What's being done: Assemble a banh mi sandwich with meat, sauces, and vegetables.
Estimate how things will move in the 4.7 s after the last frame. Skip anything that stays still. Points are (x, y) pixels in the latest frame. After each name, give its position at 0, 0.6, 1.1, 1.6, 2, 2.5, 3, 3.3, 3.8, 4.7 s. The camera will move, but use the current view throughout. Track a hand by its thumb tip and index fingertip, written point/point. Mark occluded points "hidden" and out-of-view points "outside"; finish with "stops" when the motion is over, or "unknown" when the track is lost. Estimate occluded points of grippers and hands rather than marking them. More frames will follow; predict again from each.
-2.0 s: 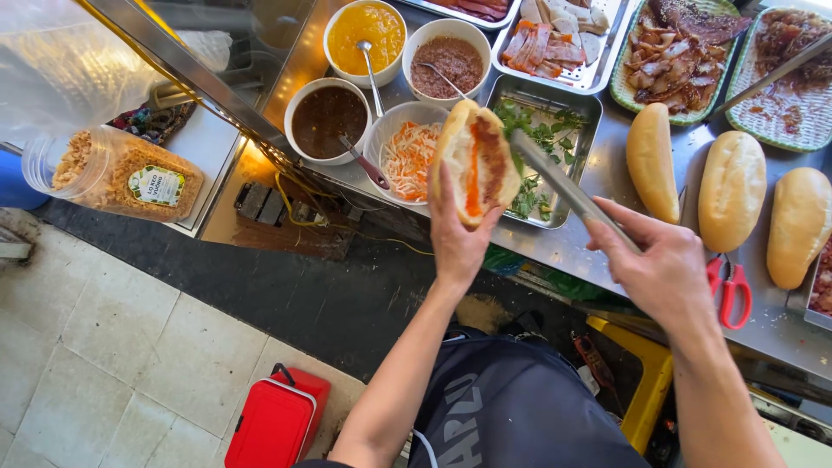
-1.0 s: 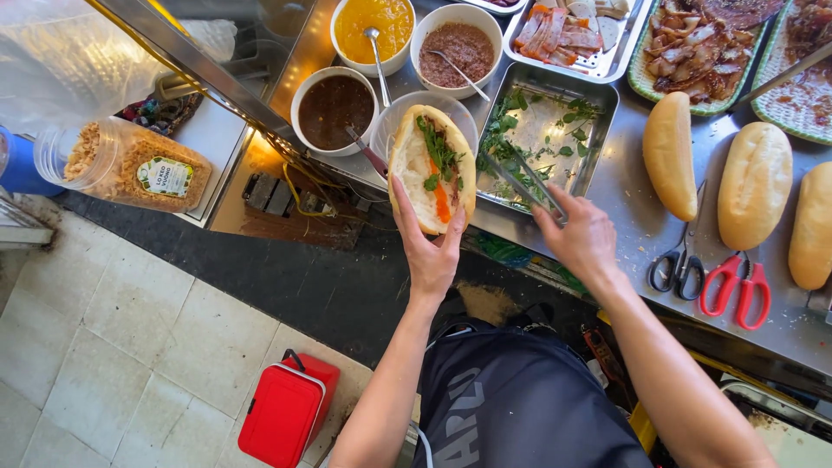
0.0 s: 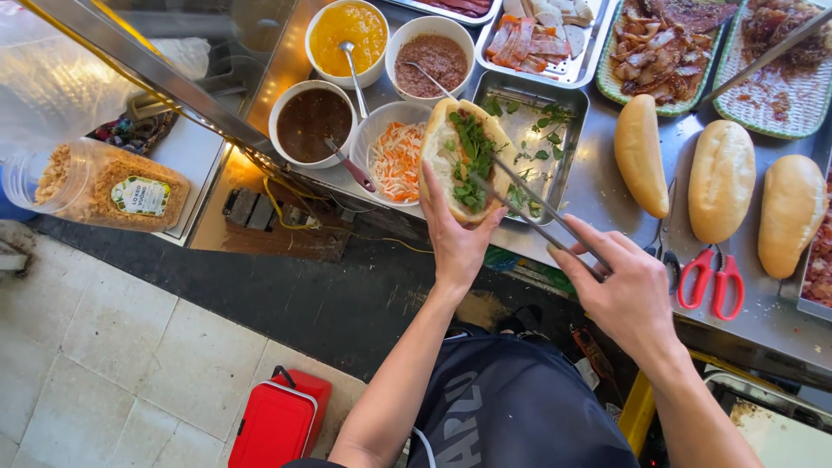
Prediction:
split baguette sandwich: (467, 160) (326, 200) (558, 161) (537, 131) (479, 81) (490, 47) (469, 52) (493, 29) (489, 34) (504, 37)
metal tongs: (539, 214) (484, 193) (745, 214) (632, 81) (582, 18) (561, 39) (581, 43) (558, 67) outside (590, 32)
bunch of green herbs: (472, 140) (330, 181) (576, 147) (549, 112) (490, 63) (503, 43) (484, 42) (510, 8) (507, 21) (520, 24)
bunch of green herbs: (469, 186) (341, 231) (558, 194) (542, 160) (480, 102) (483, 62) (468, 67) (489, 50) (485, 51) (499, 53)
orange-edged ham slice: hidden hidden hidden hidden hidden (500, 20) (475, 18) outside outside (507, 2)
left hand: (503, 210)/(418, 159) (381, 248)/(276, 218) (561, 214)/(507, 146) (566, 175)/(490, 125) (506, 128)/(439, 71) (509, 99)/(446, 26) (499, 97)/(433, 31) (519, 79)/(451, 14) (516, 79)/(448, 17) (529, 84)/(466, 19)
right hand: (560, 256)/(572, 216) (500, 224)/(515, 190) (732, 244)/(751, 231) (640, 105)/(651, 85) (586, 42)/(597, 21) (589, 50)/(592, 40) (586, 64)/(600, 52) (586, 75)/(590, 62) (598, 6)/outside (606, 57)/(620, 34)

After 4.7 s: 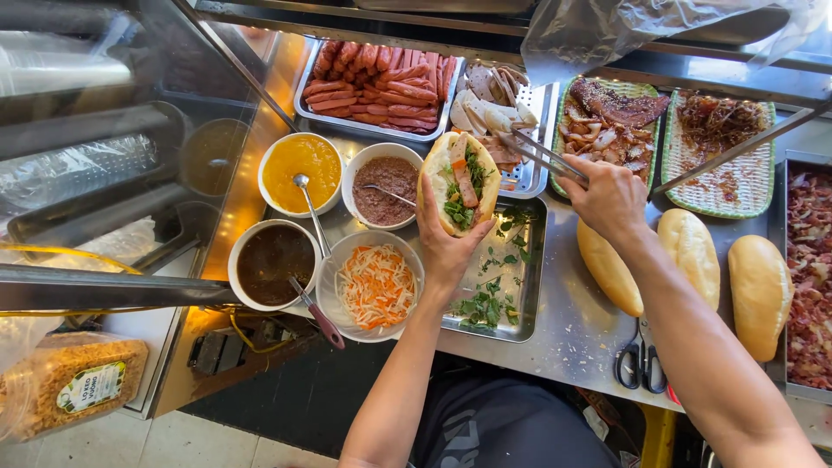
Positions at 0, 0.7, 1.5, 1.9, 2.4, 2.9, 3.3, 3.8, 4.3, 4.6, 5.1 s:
split baguette sandwich: (460, 183) (420, 191) (447, 194) (509, 208) (551, 209) (550, 207) (533, 213) (538, 206) (526, 194) (518, 209) (674, 255)
metal tongs: (543, 156) (505, 151) (512, 202) (633, 187) (645, 186) (644, 204) (635, 207) (664, 193) (646, 210) (641, 191) (825, 289)
bunch of green herbs: (474, 170) (435, 174) hidden hidden hidden hidden hidden hidden hidden hidden hidden
orange-edged ham slice: (464, 183) (425, 187) hidden hidden hidden hidden hidden hidden hidden hidden hidden
roast pork piece: hidden hidden hidden hidden hidden (570, 165) (538, 183) (543, 176) (526, 162) (518, 177) hidden
left hand: (493, 222)/(420, 172) (464, 235)/(377, 188) (477, 247)/(403, 185) (536, 259)/(467, 194) (569, 255)/(515, 192) (567, 256)/(510, 190) (556, 263)/(497, 199) (562, 254)/(502, 192) (561, 237)/(486, 185) (551, 252)/(478, 200) (664, 315)/(630, 217)
right hand: (563, 180)/(573, 157) (517, 183)/(520, 156) (554, 222)/(552, 198) (647, 215)/(661, 191) (665, 214)/(674, 190) (673, 229)/(673, 212) (648, 226)/(659, 204) (679, 219)/(685, 204) (657, 231)/(666, 208) (646, 213)/(651, 193) (831, 314)/outside

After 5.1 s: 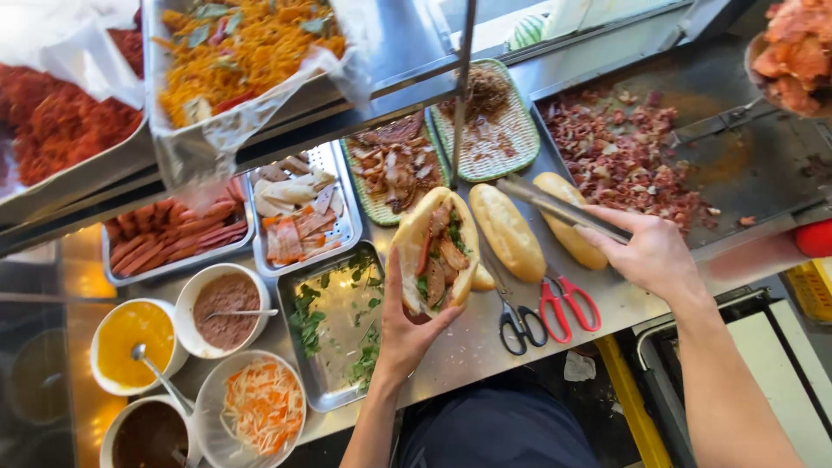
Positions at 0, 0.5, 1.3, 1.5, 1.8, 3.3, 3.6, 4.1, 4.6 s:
split baguette sandwich: (437, 252) (531, 203) (568, 152) (557, 156) (546, 161) (553, 186) (510, 260) (365, 369) (108, 461)
metal tongs: (563, 209) (592, 130) (620, 194) (631, 200) (674, 189) (706, 177) (693, 182) (660, 278) (460, 256)
clump of chopped grilled meat: hidden hidden (569, 165) (562, 169) (545, 182) (559, 205) (513, 278) (366, 387) outside
left hand: (458, 305)/(388, 241) (553, 256)/(493, 189) (593, 199)/(527, 144) (585, 205)/(517, 151) (574, 208)/(506, 155) (585, 240)/(503, 184) (545, 300)/(466, 228) (395, 418)/(323, 328) outside/(59, 444)
right hand: (573, 229)/(581, 201) (604, 149)/(610, 133) (642, 216)/(647, 196) (652, 230)/(655, 206) (686, 219)/(692, 196) (722, 211)/(738, 189) (703, 202)/(725, 178) (653, 300)/(686, 284) unknown

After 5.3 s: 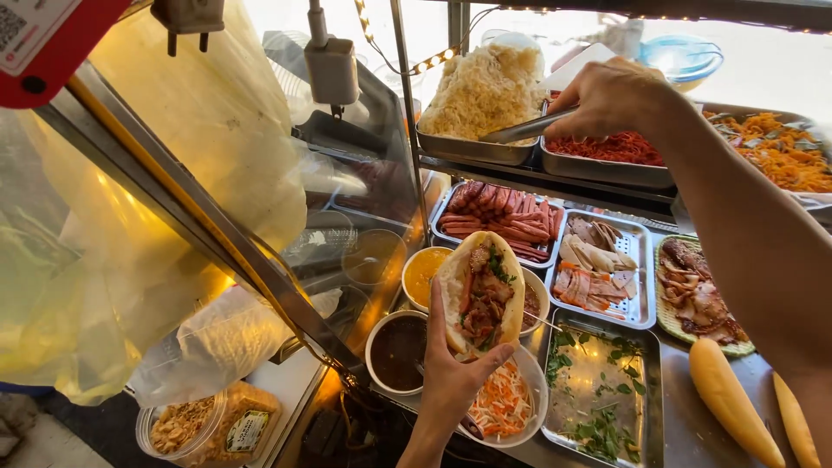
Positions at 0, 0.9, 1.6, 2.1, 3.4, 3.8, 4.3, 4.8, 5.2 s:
split baguette sandwich: (478, 294) (489, 260) (489, 282) (476, 304) (632, 358) (815, 411) outside outside outside
metal tongs: (530, 127) (555, 115) (545, 274) (559, 363) (808, 459) outside outside outside outside
clump of chopped grilled meat: (482, 315) (492, 277) (492, 302) hidden hidden hidden hidden hidden hidden
clump of pork floss: hidden (487, 115) (489, 246) (482, 312) (636, 369) (829, 413) outside outside outside
left hand: (511, 348)/(435, 275) (523, 305)/(445, 249) (523, 328)/(447, 270) (513, 354)/(438, 297) (655, 422)/(590, 334) outside/(754, 377) outside outside outside
right hand: (553, 129)/(563, 112) (574, 137)/(581, 121) (570, 301)/(573, 271) (588, 407)/(588, 359) outside outside outside outside outside

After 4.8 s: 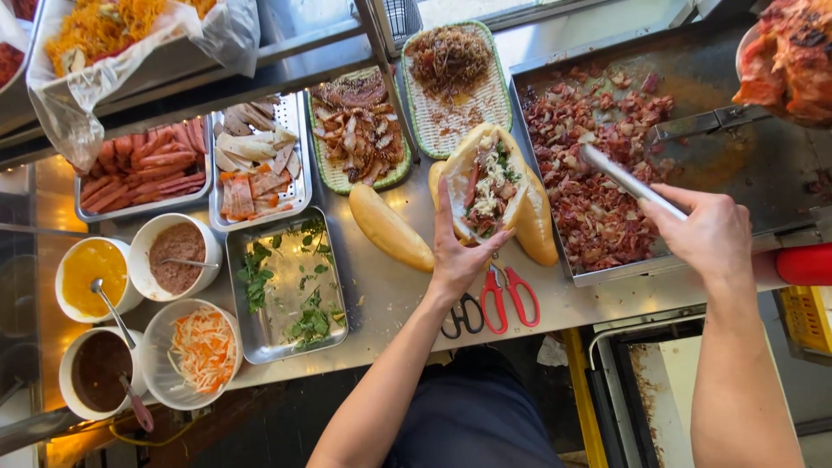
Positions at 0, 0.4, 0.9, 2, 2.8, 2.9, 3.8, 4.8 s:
split baguette sandwich: (484, 185) (454, 220) (211, 349) (15, 455) outside outside (19, 462) (28, 445)
metal tongs: (633, 183) (540, 227) (365, 272) (141, 385) (235, 360) (248, 354) (163, 369) (201, 384)
clump of pork floss: (490, 186) (459, 230) (219, 352) (22, 455) hidden hidden hidden hidden
clump of pickled carrot and daikon: hidden hidden hidden outside outside outside outside (48, 461)
clump of pickled carrot and daikon: hidden hidden hidden hidden hidden (78, 448) (9, 412) (73, 390)
left hand: (507, 237)/(438, 177) (480, 273)/(404, 213) (268, 395)/(160, 359) (98, 455)/outside outside outside (101, 462)/outside (99, 465)/outside
right hand: (647, 202)/(662, 183) (563, 258)/(570, 226) (330, 359)/(326, 316) outside/(58, 454) (187, 421)/(185, 384) (207, 412)/(208, 378) outside/(82, 430) outside/(140, 430)

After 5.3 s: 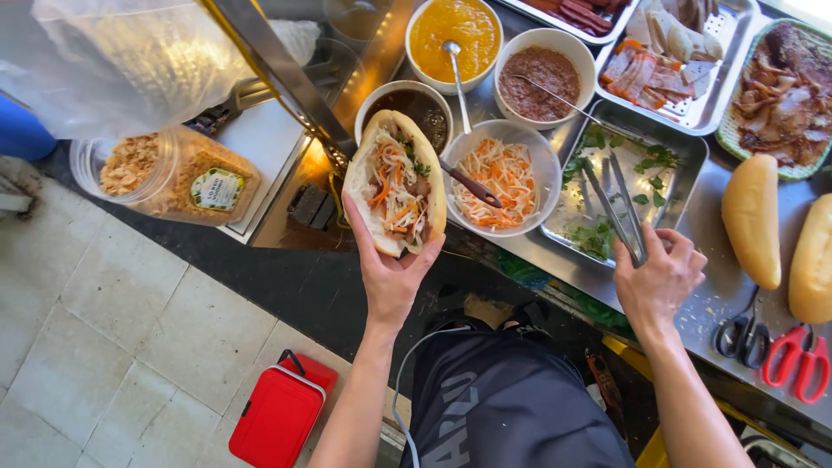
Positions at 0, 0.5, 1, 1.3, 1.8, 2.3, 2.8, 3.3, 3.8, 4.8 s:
split baguette sandwich: (395, 183) (359, 211) (357, 207) (363, 184) (378, 126) (371, 176) (376, 200) (625, 252) outside outside
sauce ladle with brown handle: (465, 181) (437, 156) (450, 116) (483, 103) (515, 167) (498, 111) (443, 156) (459, 174) (459, 174) hidden
clump of pickled carrot and daikon: (400, 212) (367, 236) (362, 229) (371, 203) (374, 204) (378, 206) (378, 225) (629, 291) outside hidden
clump of pickled carrot and daikon: (390, 166) (365, 188) (365, 185) (371, 160) (384, 93) (384, 144) (380, 178) (620, 215) outside hidden
left hand: (435, 246)/(347, 194) (328, 265)/(317, 219) (314, 260)/(320, 211) (325, 233)/(331, 187) (321, 190)/(341, 138) (302, 254)/(332, 184) (323, 265)/(337, 206) (569, 320)/(569, 237) outside outside
right hand: (608, 241)/(637, 222) (465, 153)/(467, 140) (504, 114)/(505, 107) (562, 103)/(555, 100) (615, 177)/(599, 173) (603, 147)/(585, 143) (467, 196)/(474, 176) (634, 301)/(657, 257) outside outside

